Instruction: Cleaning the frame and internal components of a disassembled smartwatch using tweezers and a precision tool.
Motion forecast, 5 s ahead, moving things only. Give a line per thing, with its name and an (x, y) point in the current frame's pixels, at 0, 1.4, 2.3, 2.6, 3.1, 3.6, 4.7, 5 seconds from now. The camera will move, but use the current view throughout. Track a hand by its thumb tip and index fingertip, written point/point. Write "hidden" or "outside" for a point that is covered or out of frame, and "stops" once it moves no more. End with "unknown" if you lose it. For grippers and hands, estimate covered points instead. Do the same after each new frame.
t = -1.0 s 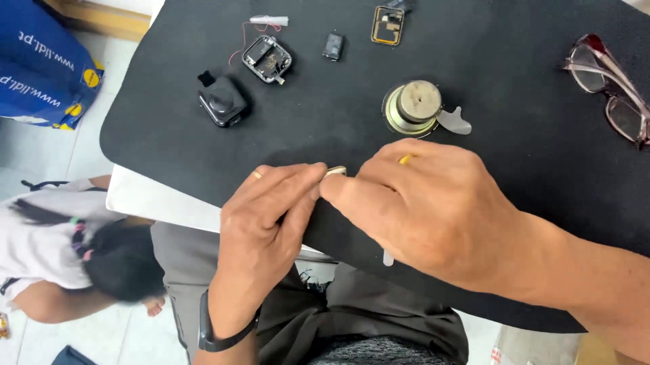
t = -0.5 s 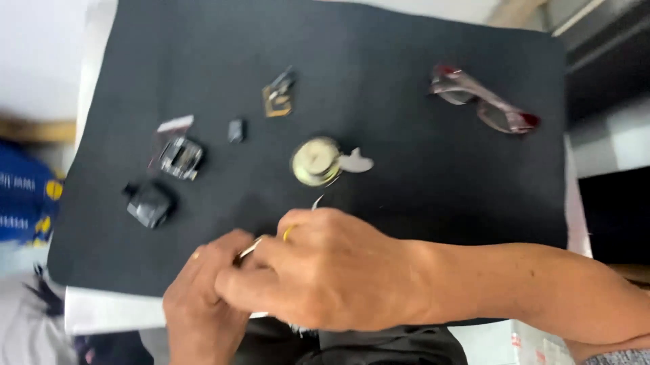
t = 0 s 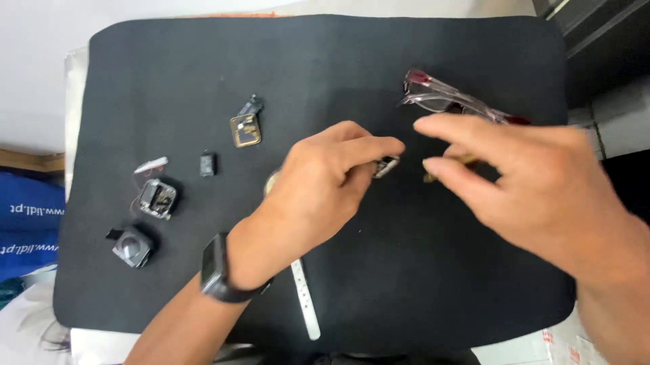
silver smartwatch frame: (384, 166) (359, 182) (366, 194) (366, 191) (359, 186) stops
yellow-handled precision tool: (460, 162) (424, 149) (432, 151) (436, 194) (433, 151) (427, 155) stops
left hand: (363, 158)/(400, 146) (339, 188)/(370, 165) (357, 197)/(367, 182) (363, 189)/(343, 203) (363, 199)/(357, 192) (359, 190)/(356, 193) (362, 190)/(341, 205) (361, 188)/(337, 206)
right hand: (435, 161)/(429, 128) (400, 134)/(381, 126) (408, 144)/(395, 129) (432, 201)/(430, 180) (373, 170)/(371, 172) (365, 177)/(365, 176) (365, 186)/(369, 185) (371, 182)/(373, 183)

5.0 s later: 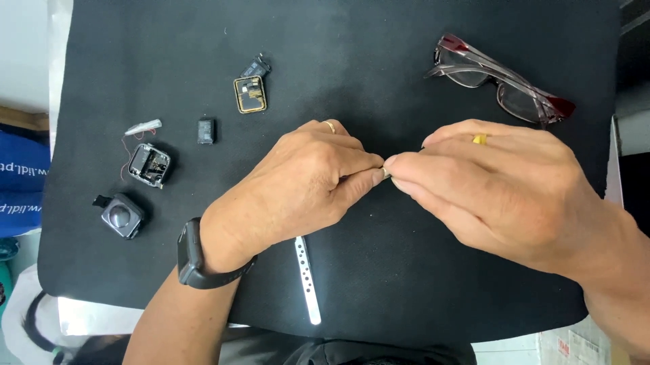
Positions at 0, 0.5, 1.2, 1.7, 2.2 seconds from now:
right hand: (402, 166)/(406, 167) (390, 161)/(401, 170) (397, 173)/(396, 168) (401, 162)/(398, 156) (397, 160)/(402, 156)

